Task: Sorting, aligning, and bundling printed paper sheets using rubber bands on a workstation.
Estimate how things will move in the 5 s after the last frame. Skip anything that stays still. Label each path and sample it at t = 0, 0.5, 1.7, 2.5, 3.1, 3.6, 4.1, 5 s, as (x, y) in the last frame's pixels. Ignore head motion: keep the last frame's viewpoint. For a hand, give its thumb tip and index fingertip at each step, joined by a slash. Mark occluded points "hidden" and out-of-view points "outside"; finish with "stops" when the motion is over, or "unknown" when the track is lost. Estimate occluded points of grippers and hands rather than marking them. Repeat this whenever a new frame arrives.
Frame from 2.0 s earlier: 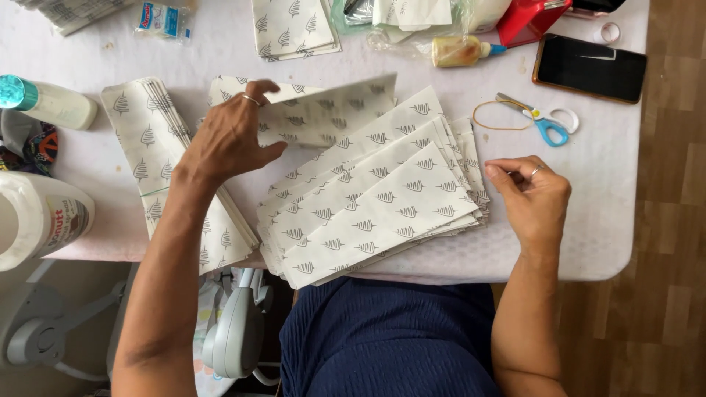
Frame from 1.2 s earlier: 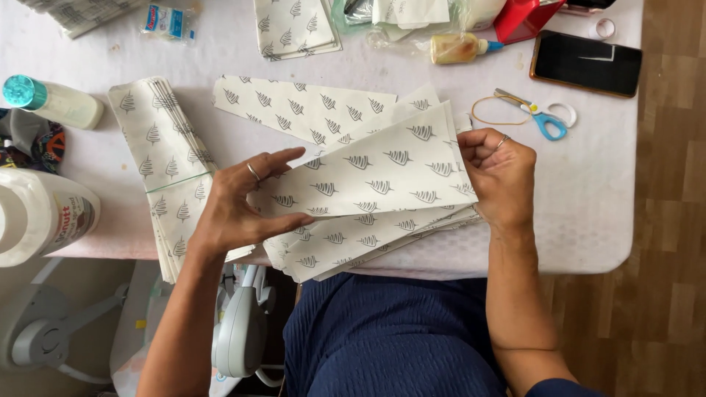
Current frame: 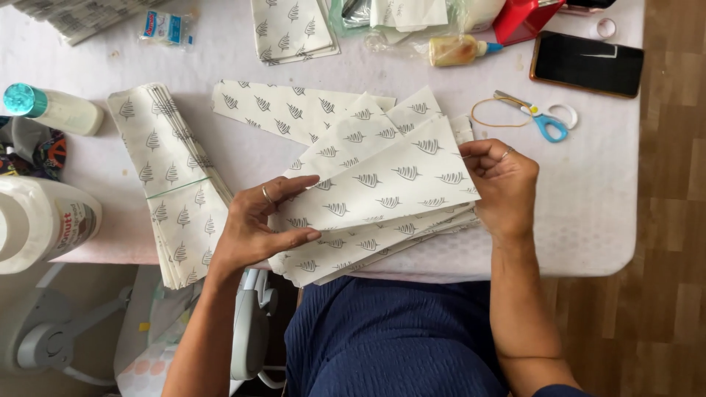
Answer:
leaf-printed paper sleeve: (381, 185) (383, 184) (283, 223) hidden hidden hidden hidden hidden
leaf-printed paper sleeve: (292, 110) (292, 110) (292, 110) (312, 116) (376, 155) (314, 190) (326, 183) (359, 184)
left hand: (315, 234)/(310, 179) (325, 235)/(320, 177) (291, 146)/(320, 153) (298, 142)/(279, 101) (335, 189)/(334, 134) (281, 223)/(263, 183) (292, 226)/(277, 175) (337, 223)/(326, 170)
right hand: (449, 161)/(455, 150) (450, 171)/(460, 158) (479, 172)/(483, 162) (494, 169)/(496, 162) (441, 146)/(457, 131) (481, 150)/(487, 147) (466, 155)/(461, 150) (631, 162)/(642, 141)

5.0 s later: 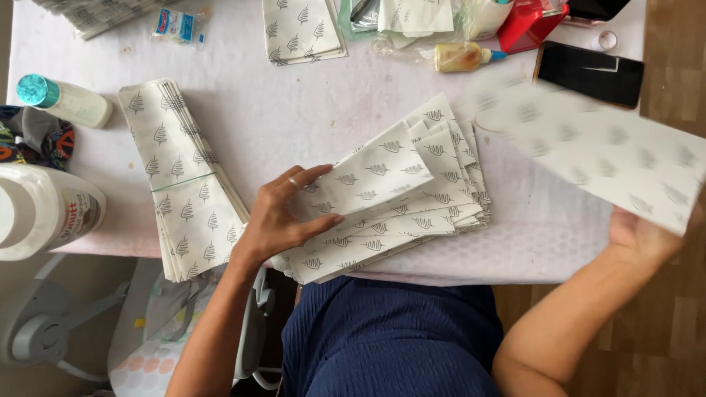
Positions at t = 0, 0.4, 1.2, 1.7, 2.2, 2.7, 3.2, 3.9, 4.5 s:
thick stack of leaf-printed paper sheets: (386, 212) (386, 212) (372, 217) (369, 228) (379, 255) (352, 113) (389, 65) (406, 71) (398, 84)
leaf-printed paper sheet: (590, 149) (431, 172) hidden hidden hidden hidden hidden hidden hidden
left hand: (341, 219)/(331, 167) (310, 190)/(317, 178) (387, 281)/(361, 180) (397, 268)/(418, 282) (400, 273)/(401, 257) (373, 173)/(349, 124) (380, 145)/(327, 21) (385, 134)/(345, 37) (395, 169)/(374, 93)
right hand: (630, 169)/(641, 149) (521, 168)/(533, 162) (359, 200)/(360, 147) (388, 217)/(396, 173) (403, 246)/(393, 207) (401, 156)/(431, 121) (369, 132)/(415, 53) (384, 139)/(427, 59) (370, 164)/(438, 66)

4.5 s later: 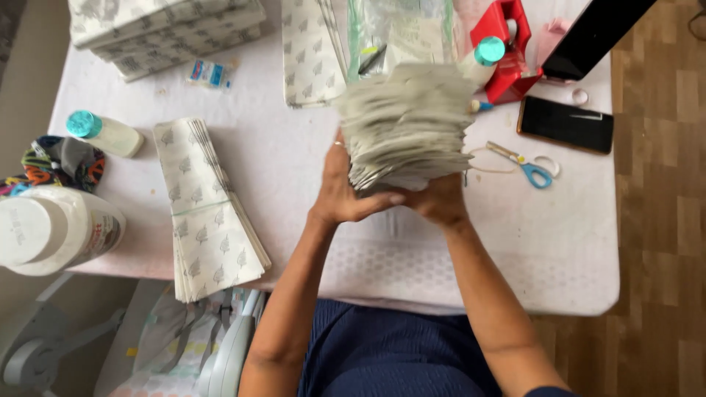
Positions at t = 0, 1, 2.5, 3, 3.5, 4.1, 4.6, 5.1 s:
thick stack of leaf-printed paper sheets: (406, 127) (411, 89) (421, 107) (424, 106) (426, 92) (417, 91) (425, 109) (346, 147)
left hand: (400, 196)/(382, 132) (404, 160)/(371, 58) (409, 187)/(373, 85) (416, 185)/(372, 74) (410, 166)/(382, 79) (405, 158)/(375, 110) (406, 171)/(391, 126) (343, 165)/(327, 150)
right hand: (378, 192)/(436, 112) (348, 206)/(482, 28) (392, 161)/(436, 90) (388, 180)/(411, 126) (400, 151)/(414, 134) (400, 156)/(441, 104) (424, 147)/(436, 137) (455, 164)/(455, 156)

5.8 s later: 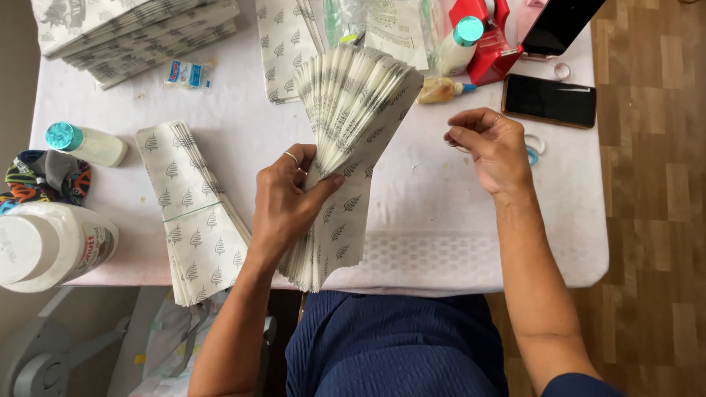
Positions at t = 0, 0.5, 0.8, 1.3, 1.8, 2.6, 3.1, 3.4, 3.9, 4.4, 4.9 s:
thick stack of leaf-printed paper sheets: (336, 165) (360, 190) (375, 203) (387, 211) (359, 261) (389, 222) (381, 214) (383, 212) (407, 244) (397, 278) (388, 280)
blue rubber band: (455, 143) (442, 188) (448, 163) (456, 128) (433, 216) (399, 223) (385, 227) (383, 235) (386, 244) (390, 255) (395, 266)
left hand: (342, 179)/(326, 162) (366, 203)/(351, 159) (372, 218)/(399, 181) (338, 232)/(367, 235) (343, 282)/(362, 297) (350, 252)/(354, 257) (374, 234)/(345, 225) (365, 239)/(334, 232) (362, 262)/(361, 280) (377, 289)/(368, 305) (377, 288)/(368, 295)
right hand: (452, 131)/(456, 119) (403, 190)/(418, 155) (398, 208)/(373, 159) (488, 182)/(437, 146) (460, 218)/(427, 224) (443, 260)/(443, 153) (452, 191)/(431, 160) (454, 168)/(411, 148) (449, 191)/(436, 183) (436, 237)/(408, 241) (447, 287)/(411, 269)

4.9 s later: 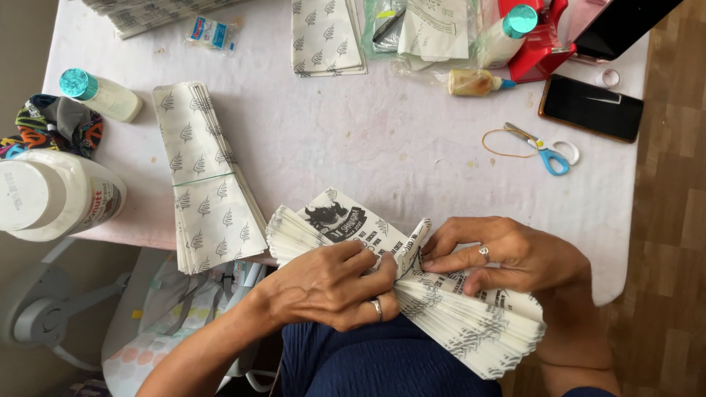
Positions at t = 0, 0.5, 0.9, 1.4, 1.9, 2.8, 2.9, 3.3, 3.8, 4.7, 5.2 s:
thick stack of leaf-printed paper sheets: (403, 278) (370, 251) (364, 238) (355, 232) (356, 241) (390, 191) (391, 190) (385, 185) (368, 182) (295, 107) (295, 107)
blue rubber band: (413, 265) (389, 265) (378, 233) (371, 230) (364, 227) (387, 199) (394, 198) (386, 188) (367, 182) (290, 107) (290, 107)
left hand: (392, 285)/(380, 291) (368, 261)/(357, 269) (359, 250)/(352, 257) (347, 240)/(347, 251) (333, 243)/(337, 261) (380, 201)/(342, 200) (382, 204)/(349, 201) (377, 190)/(351, 193) (365, 204)/(328, 173) (200, 193)/(170, 195) (201, 200)/(170, 196)
right hand: (466, 293)/(428, 269) (491, 337)/(463, 287) (503, 310)/(483, 239) (438, 274)/(433, 250) (555, 235)/(528, 193) (419, 197)/(428, 206) (422, 200)/(419, 168) (397, 186)/(418, 157) (373, 186)/(381, 163) (339, 108)/(355, 74) (244, 183)/(238, 177)

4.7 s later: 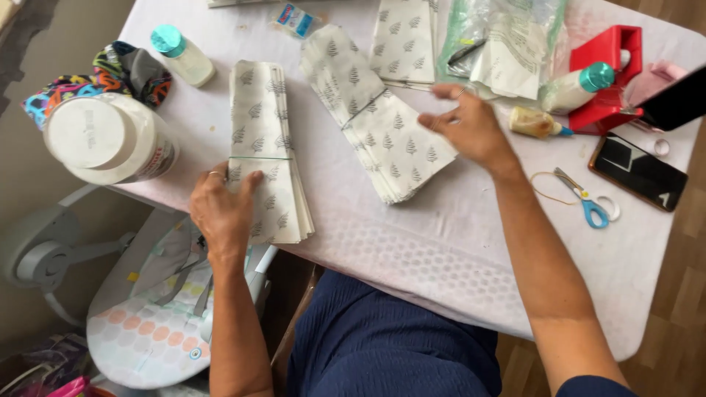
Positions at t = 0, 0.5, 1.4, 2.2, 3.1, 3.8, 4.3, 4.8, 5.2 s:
thick stack of leaf-printed paper sheets: (370, 112) (370, 112) (370, 112) (365, 123) (347, 71) stops
thin bundle of leaf-printed paper sheets: (263, 157) (266, 159) (342, 187) (240, 207) (330, 194) (336, 173) (384, 189) (437, 212) (500, 184)
blue rubber band: (364, 109) (364, 109) (364, 109) (359, 116) (338, 66) stops
green rubber band: (260, 158) (265, 161) (346, 184) (246, 202) (338, 202) hidden hidden (611, 215) hidden
left hand: (257, 172)/(228, 167) (256, 178)/(230, 168) (338, 193)/(347, 175) (246, 218)/(238, 198) (345, 203)/(324, 188) (320, 165)/(317, 171) (368, 178)/(366, 174) (421, 217)/(423, 204) (468, 206)/(469, 195)
right hand: (416, 121)/(434, 92) (308, 171)/(304, 165) (361, 179)/(362, 177) (373, 130)/(390, 113) (352, 199)/(353, 188) (443, 286)/(452, 291) (577, 208)/(591, 197) (491, 248)/(483, 198) (535, 191)/(533, 143)

